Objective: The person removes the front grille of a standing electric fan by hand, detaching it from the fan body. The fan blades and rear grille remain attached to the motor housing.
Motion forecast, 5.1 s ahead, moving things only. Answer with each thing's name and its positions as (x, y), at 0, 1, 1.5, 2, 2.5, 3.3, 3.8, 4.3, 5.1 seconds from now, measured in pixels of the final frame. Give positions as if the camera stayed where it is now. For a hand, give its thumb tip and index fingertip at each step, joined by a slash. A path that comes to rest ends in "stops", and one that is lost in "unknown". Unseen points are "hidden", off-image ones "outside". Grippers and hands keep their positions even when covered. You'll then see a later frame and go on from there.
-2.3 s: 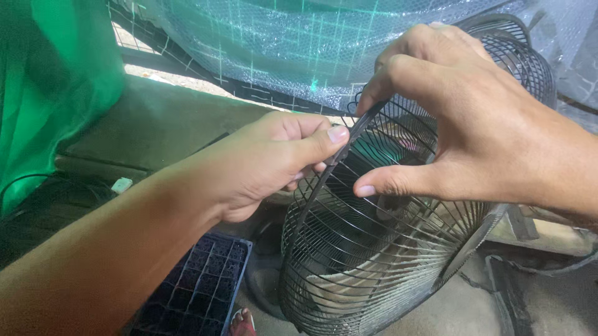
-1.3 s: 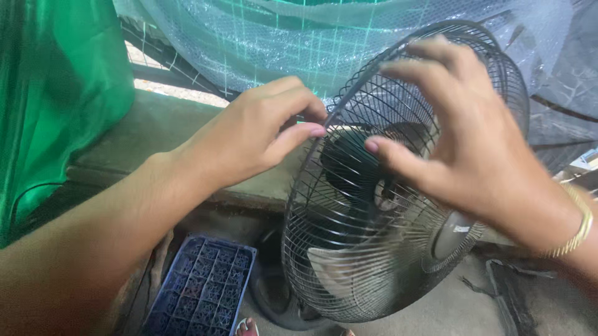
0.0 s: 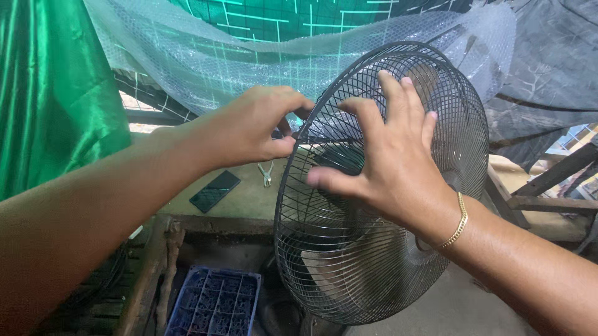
black wire front fan grille with CAMEL badge: (397, 187) (393, 198) (387, 201) (395, 203) (384, 212) (385, 215) (383, 216) (393, 201) (381, 203)
left hand: (297, 141)/(314, 106) (348, 158)/(303, 99) (332, 164)/(303, 107) (310, 167)/(281, 110) (332, 159)/(295, 100) (313, 152)/(271, 98) (313, 154)/(270, 101) (292, 151)/(244, 106) (282, 130)/(232, 94)
right hand: (313, 186)/(344, 104) (484, 206)/(457, 219) (480, 205)/(447, 221) (489, 204)/(456, 213) (473, 229)/(436, 237) (486, 224)/(457, 232) (478, 219)/(445, 231) (500, 189)/(470, 200) (487, 202)/(465, 212)

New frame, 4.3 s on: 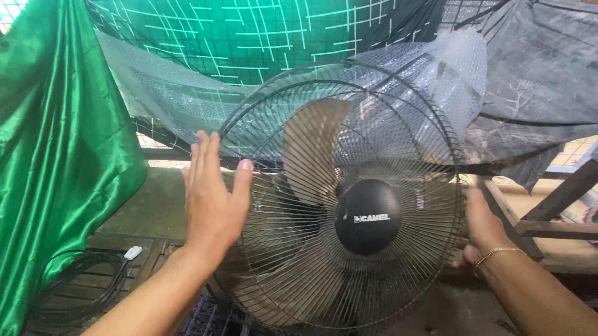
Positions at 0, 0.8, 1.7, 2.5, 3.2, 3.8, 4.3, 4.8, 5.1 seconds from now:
black wire front fan grille with CAMEL badge: (353, 205) (345, 208) (352, 199) (342, 212) (349, 192) (329, 213) (340, 183) (346, 169) (348, 156)
left hand: (248, 162)/(212, 130) (240, 146)/(205, 122) (236, 143)/(190, 126) (247, 169)/(187, 172) (243, 162)/(188, 171) (236, 162)/(182, 154) (210, 158)/(181, 160) (210, 159)/(195, 166) (207, 159)/(196, 168)
right hand: (467, 192)/(445, 206) (456, 206)/(445, 219) (490, 183)/(470, 208) (472, 200)/(448, 219) (483, 165)/(462, 185) (454, 225)/(423, 249) (466, 162)/(436, 188) (472, 126)/(461, 153) (467, 104)/(459, 130)

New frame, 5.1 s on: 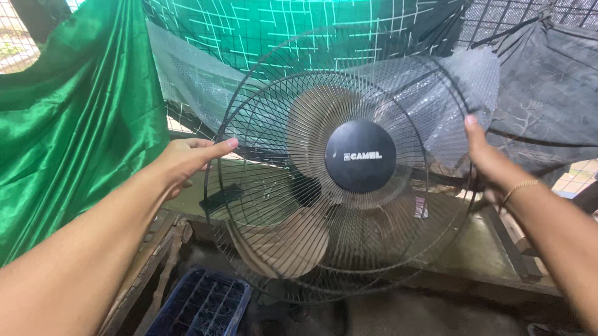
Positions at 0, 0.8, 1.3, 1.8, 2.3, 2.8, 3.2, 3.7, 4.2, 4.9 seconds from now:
black wire front fan grille with CAMEL badge: (355, 157) (364, 130) (353, 162) (339, 180) (358, 219) (363, 274) (356, 278) (353, 299) (357, 310) (380, 298)
left hand: (233, 145)/(221, 155) (234, 149)/(220, 158) (229, 150)/(213, 151) (204, 126)/(209, 134) (245, 117)/(255, 129) (341, 193)/(344, 205) (363, 209)/(367, 216) (398, 209)/(392, 224) (372, 177)/(382, 212) (419, 169)/(383, 218)
right hand: (467, 119)/(462, 145) (482, 63)/(487, 105) (456, 117)/(453, 143) (457, 174)/(428, 195) (481, 231)/(435, 258) (501, 173)/(517, 161) (388, 200)/(404, 219) (405, 246)/(419, 253) (405, 235)/(417, 252) (414, 197)/(418, 215)

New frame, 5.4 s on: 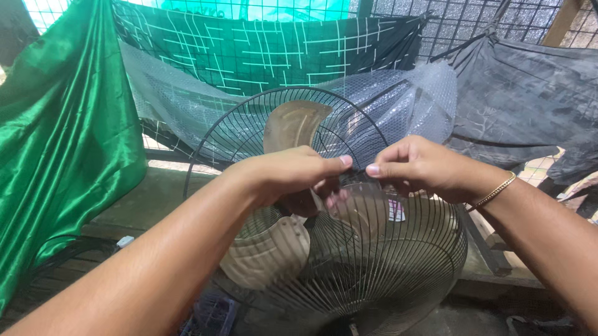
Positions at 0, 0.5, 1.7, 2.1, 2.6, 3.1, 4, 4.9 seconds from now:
black wire front fan grille with CAMEL badge: (341, 275) (312, 269) (336, 304) (341, 300) (338, 297) (337, 285) (340, 232) (338, 184)
left hand: (349, 160)/(342, 194) (314, 155)/(297, 189) (273, 223)/(274, 216) (282, 228)/(275, 229) (262, 213)/(266, 218) (250, 198)/(254, 229) (226, 139)/(223, 167) (209, 117)/(211, 150)
right hand: (371, 171)/(380, 188) (401, 176)/(397, 199) (408, 231)/(430, 254) (415, 230)/(438, 255) (410, 230)/(431, 254) (416, 209)/(428, 233) (476, 189)/(462, 200) (453, 189)/(426, 200)

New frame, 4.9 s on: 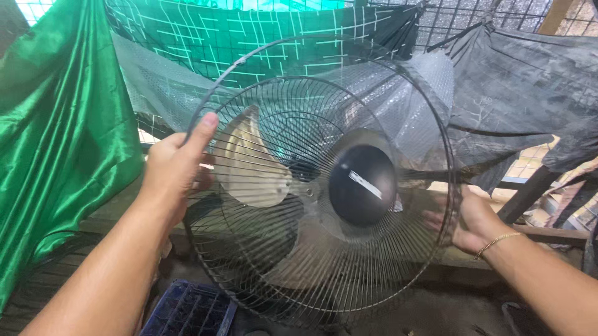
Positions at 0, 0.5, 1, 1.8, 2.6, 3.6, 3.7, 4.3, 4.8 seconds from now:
black wire front fan grille with CAMEL badge: (341, 182) (373, 225) (352, 246) (395, 257) (391, 253) (354, 183) (352, 173) (341, 148) (343, 142)
left hand: (208, 117)/(210, 151) (251, 137)/(252, 170) (302, 150)/(302, 180) (366, 147)/(354, 185) (336, 133)/(332, 165) (202, 143)/(222, 157) (196, 144)/(219, 155) (224, 136)/(203, 154) (211, 135)/(221, 159)
right hand: (458, 184)/(431, 195) (477, 237)/(442, 248) (483, 221)/(466, 240) (553, 174)/(511, 193) (520, 225)/(502, 248) (479, 246)/(452, 256) (478, 232)/(454, 242) (472, 202)/(455, 207) (471, 191)/(456, 190)

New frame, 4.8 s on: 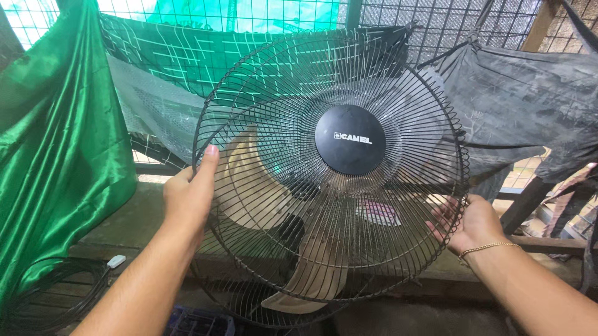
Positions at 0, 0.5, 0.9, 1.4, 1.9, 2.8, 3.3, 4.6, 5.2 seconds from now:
black wire front fan grille with CAMEL badge: (339, 154) (362, 142) (378, 135) (387, 136) (394, 146) (409, 172) (428, 167) (451, 68) (475, 54)
left hand: (213, 149)/(221, 173) (223, 142)/(234, 158) (236, 135)/(246, 155) (255, 138)/(254, 151) (271, 152)/(267, 162) (287, 154)/(278, 155) (314, 146)/(289, 145) (327, 75)/(292, 80) (383, 49)/(341, 50)
right hand: (463, 198)/(449, 198) (492, 182)/(475, 185) (514, 174)/(489, 179) (527, 174)/(500, 180) (535, 179)/(515, 186) (540, 221)/(513, 227) (557, 221)/(527, 221) (563, 122)/(547, 128) (565, 94)/(549, 106)

